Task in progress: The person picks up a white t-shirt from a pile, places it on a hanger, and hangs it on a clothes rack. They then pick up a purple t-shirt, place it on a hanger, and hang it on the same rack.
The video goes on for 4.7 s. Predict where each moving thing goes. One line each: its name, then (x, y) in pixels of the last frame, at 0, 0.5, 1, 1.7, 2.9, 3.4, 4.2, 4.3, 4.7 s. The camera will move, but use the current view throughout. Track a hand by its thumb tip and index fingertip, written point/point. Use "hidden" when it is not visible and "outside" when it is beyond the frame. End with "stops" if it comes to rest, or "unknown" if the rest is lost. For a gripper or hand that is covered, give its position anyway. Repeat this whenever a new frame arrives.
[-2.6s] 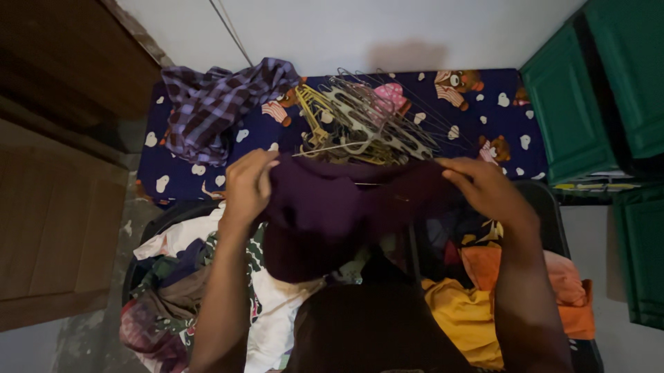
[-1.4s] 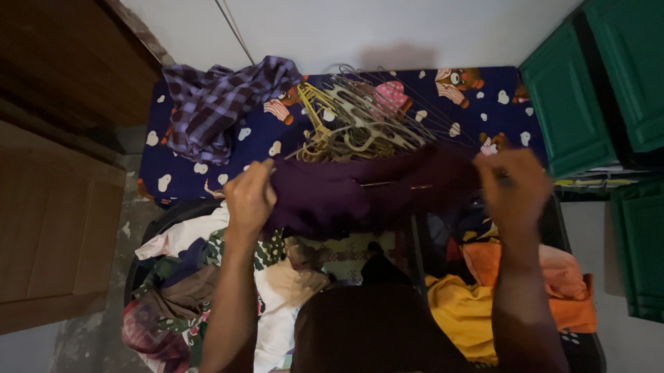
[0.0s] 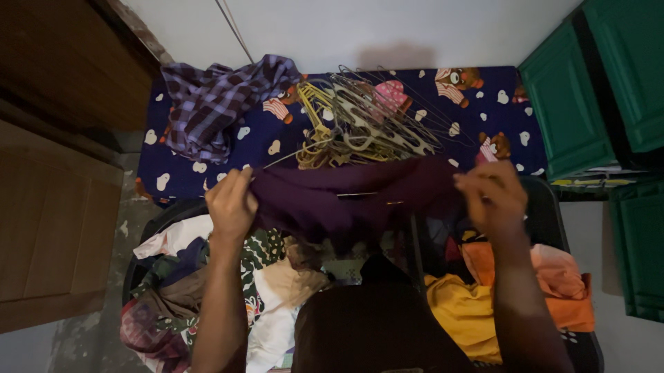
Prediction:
thin wire hanger: (348, 174) (342, 170) (343, 173) (369, 173) (363, 175) stops
left hand: (244, 184)/(249, 168) (243, 186)/(249, 175) (242, 185)/(248, 175) (260, 187)/(261, 176) (277, 175)/(276, 172) (282, 180)/(281, 176) (269, 183)/(271, 177) (267, 180)/(268, 176) (270, 179)/(267, 173)
right hand: (459, 179)/(461, 182) (442, 179)/(446, 156) (454, 193)/(456, 167) (458, 165)/(455, 156) (440, 167)/(439, 158) (434, 169)/(434, 160) (437, 171)/(435, 162) (434, 169)/(434, 159) (444, 163)/(441, 157)

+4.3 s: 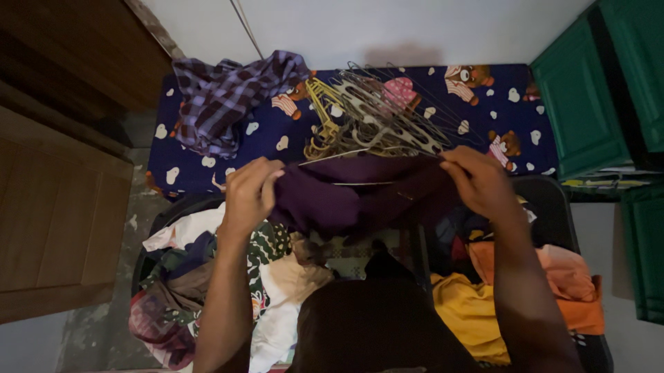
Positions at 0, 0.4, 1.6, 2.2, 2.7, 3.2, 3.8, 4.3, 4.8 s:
purple t-shirt: (363, 198) (367, 197) (364, 191) (366, 189) (365, 188) (352, 195) (355, 201) (358, 208) (356, 215)
thin wire hanger: (365, 169) (369, 167) (382, 153) (359, 153) (351, 154) (349, 167) (350, 173) (355, 187) (358, 196)
left hand: (277, 170)/(278, 167) (280, 170)/(277, 164) (261, 172)/(253, 155) (272, 157)/(269, 153) (264, 159)/(261, 152) (270, 171)/(267, 164) (265, 172)/(268, 160) (279, 188)/(282, 175) (279, 198)/(288, 185)
right hand: (446, 165)/(446, 155) (456, 160)/(453, 153) (473, 152)/(477, 145) (451, 170)/(461, 149) (461, 179)/(478, 149) (438, 168)/(439, 161) (446, 180)/(448, 183) (436, 192)/(434, 183) (434, 201)/(440, 197)

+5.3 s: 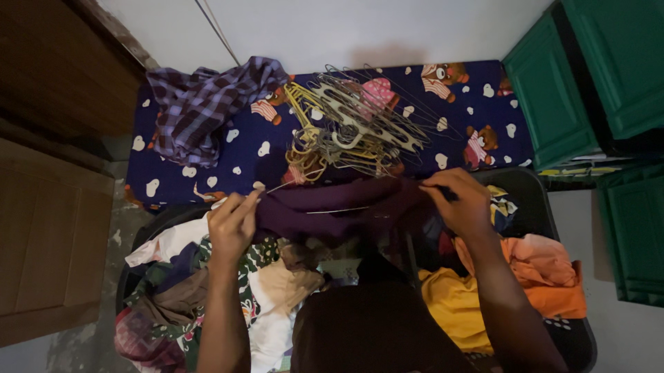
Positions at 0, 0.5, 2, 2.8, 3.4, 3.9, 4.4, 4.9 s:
purple t-shirt: (342, 214) (341, 201) (340, 207) (338, 212) (341, 215) (332, 224) (332, 222) (336, 217)
thin wire hanger: (338, 193) (327, 173) (336, 186) (343, 183) (346, 192) (341, 198) (341, 192) (340, 189)
left hand: (254, 200)/(258, 189) (239, 197)/(242, 188) (243, 200)/(247, 192) (242, 196)/(246, 189) (252, 199)/(250, 190) (237, 203)/(244, 192) (298, 220)/(292, 209) (303, 212)/(309, 202)
right hand: (425, 186)/(429, 180) (429, 182)/(446, 146) (421, 191)/(430, 160) (423, 174)/(422, 167) (420, 190)/(422, 184) (417, 198)/(417, 188) (416, 193)/(417, 184) (414, 185)/(415, 175)

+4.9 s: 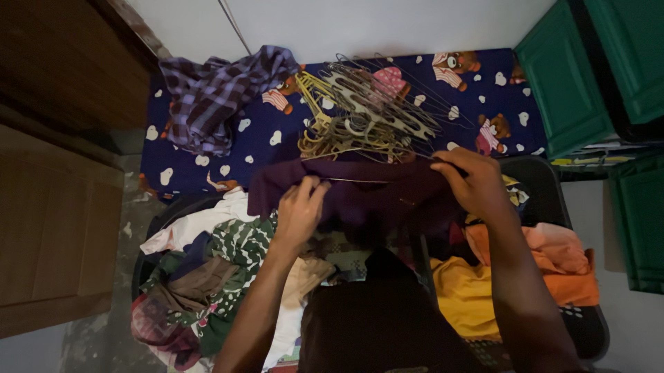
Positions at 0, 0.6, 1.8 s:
left hand: (321, 193)/(328, 183) (301, 179)/(293, 166) (286, 182)/(285, 180)
right hand: (434, 165)/(436, 155) (434, 168)/(436, 158) (426, 178)/(423, 164)

